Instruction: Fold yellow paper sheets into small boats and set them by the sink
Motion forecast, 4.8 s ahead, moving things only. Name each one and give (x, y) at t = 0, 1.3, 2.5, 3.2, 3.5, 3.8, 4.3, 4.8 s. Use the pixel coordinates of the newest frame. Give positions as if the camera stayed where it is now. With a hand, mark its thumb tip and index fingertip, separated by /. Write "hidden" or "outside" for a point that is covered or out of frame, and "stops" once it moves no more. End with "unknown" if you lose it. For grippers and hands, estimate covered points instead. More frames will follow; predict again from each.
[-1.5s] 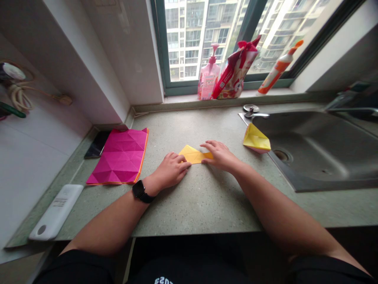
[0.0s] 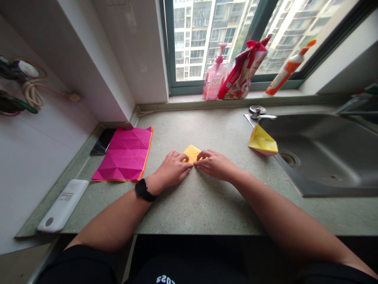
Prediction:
golden yellow origami paper: (191, 155) (192, 154) (181, 153) (181, 156) stops
left hand: (190, 170)/(194, 168) (186, 166)/(190, 164) (182, 163)/(186, 162) (187, 166)/(192, 166) (188, 168)/(194, 168) stops
right hand: (197, 166)/(193, 168) (198, 167)/(193, 168) (198, 165)/(193, 166) (201, 163)/(199, 166) (202, 163)/(201, 166) (200, 161)/(200, 162) (199, 160)/(196, 156) (199, 162)/(196, 150)

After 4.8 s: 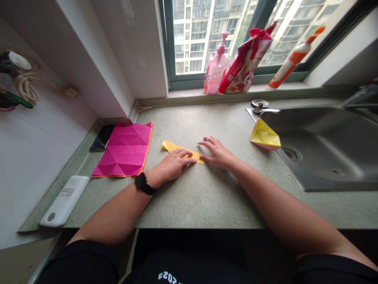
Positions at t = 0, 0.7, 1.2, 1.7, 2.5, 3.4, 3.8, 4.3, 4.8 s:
golden yellow origami paper: (183, 152) (183, 153) (183, 153) (183, 152) (183, 153) (197, 151) (199, 146) stops
left hand: (190, 164)/(196, 163) (192, 168)/(196, 164) (199, 171)/(201, 160) (196, 169)/(195, 166) (193, 170)/(195, 165) (185, 160)/(182, 153) (191, 168)/(190, 160) (192, 170)/(193, 165) (190, 169)/(192, 167)
right hand: (199, 157)/(197, 145) (204, 151)/(199, 143) (202, 155)/(197, 146) (200, 156)/(197, 146) (207, 149)/(202, 141) (209, 148)/(207, 150) (199, 159)/(193, 156) (199, 161)/(194, 158) (198, 160)/(196, 163)

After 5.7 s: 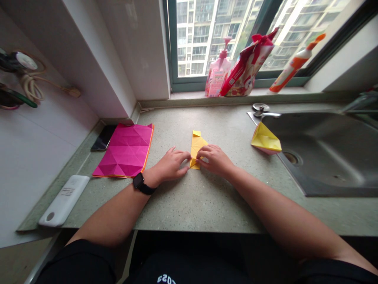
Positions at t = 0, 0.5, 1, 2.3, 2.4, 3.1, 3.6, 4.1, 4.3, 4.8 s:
left hand: (188, 168)/(191, 163) (189, 171)/(194, 169) (190, 174)/(192, 171) (189, 175)/(188, 174) (190, 175)/(189, 174) (189, 175)/(189, 174) (193, 176)/(196, 168) (190, 173)/(190, 172) (190, 172)/(193, 165) (189, 167)/(192, 162)
right hand: (197, 160)/(198, 161) (196, 160)/(196, 161) (198, 159)/(196, 148) (197, 159)/(196, 148) (195, 161)/(195, 147) (198, 160)/(196, 145) (199, 159)/(197, 146) (199, 159)/(197, 146) (203, 155)/(199, 145) (204, 152)/(202, 143)

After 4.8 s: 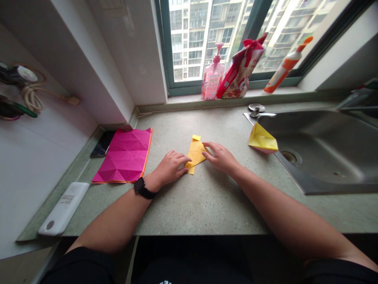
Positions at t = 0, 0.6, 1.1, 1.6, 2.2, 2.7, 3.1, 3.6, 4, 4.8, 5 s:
golden yellow origami paper: (197, 153) (200, 144) (193, 142) (187, 153) (177, 157) (178, 157) (179, 159) stops
left hand: (188, 170)/(191, 164) (184, 162)/(188, 147) (173, 151)/(177, 148) (189, 177)/(190, 167) (187, 168)/(188, 164) (186, 166)/(191, 166) (189, 169)/(194, 169) (189, 172)/(196, 166) (190, 174)/(197, 170) stops
right hand: (203, 154)/(200, 146) (209, 146)/(210, 133) (217, 142)/(216, 130) (207, 151)/(201, 142) (197, 168)/(192, 165) (198, 163)/(196, 166) (200, 164)/(199, 167) (198, 159)/(198, 161) (198, 160)/(195, 155) (198, 163)/(196, 150) (202, 162)/(199, 149)

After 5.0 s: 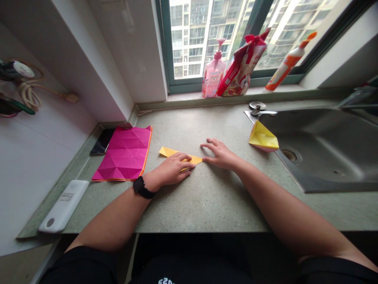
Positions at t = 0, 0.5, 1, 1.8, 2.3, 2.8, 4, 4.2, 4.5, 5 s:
golden yellow origami paper: (180, 158) (180, 157) (180, 157) (189, 162) (189, 161) (191, 155) (195, 150) stops
left hand: (190, 173)/(196, 170) (192, 174)/(195, 170) (197, 175)/(197, 168) (183, 162)/(182, 162) (183, 163)/(183, 162) (188, 168)/(186, 160) (190, 168)/(189, 169) (189, 165)/(189, 165) (187, 163)/(186, 160) (188, 164)/(189, 165)
right hand: (202, 160)/(199, 147) (201, 160)/(199, 148) (201, 159)/(199, 148) (207, 155)/(205, 143) (200, 162)/(198, 148) (194, 168)/(189, 162) (196, 166)/(191, 164) (197, 166)/(192, 164) (197, 167)/(193, 164) (197, 169)/(190, 165)

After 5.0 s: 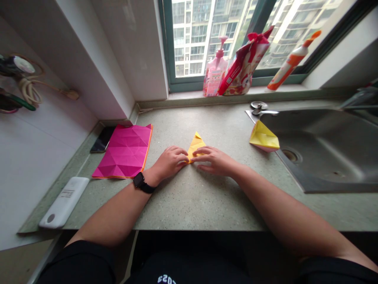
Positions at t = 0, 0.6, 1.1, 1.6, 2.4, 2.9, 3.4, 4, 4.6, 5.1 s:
golden yellow origami paper: (196, 148) (196, 148) (195, 149) (195, 150) (196, 150) (197, 149) (194, 151) (197, 149) (199, 148) (189, 137)
left hand: (188, 163)/(189, 163) (187, 166)/(192, 167) (184, 171)/(183, 171) (183, 173)/(182, 171) (185, 168)/(183, 170) (186, 165)/(182, 166) (186, 163)/(185, 155) (185, 163)/(188, 154) (190, 158)/(190, 155) (182, 149)/(181, 154)
right hand: (197, 167)/(190, 163) (196, 165)/(192, 166) (196, 166)/(192, 165) (194, 166)/(191, 166) (196, 163)/(195, 165) (204, 152)/(202, 145) (200, 155)/(197, 147) (203, 150)/(201, 138) (205, 146)/(204, 134) (198, 153)/(198, 147)

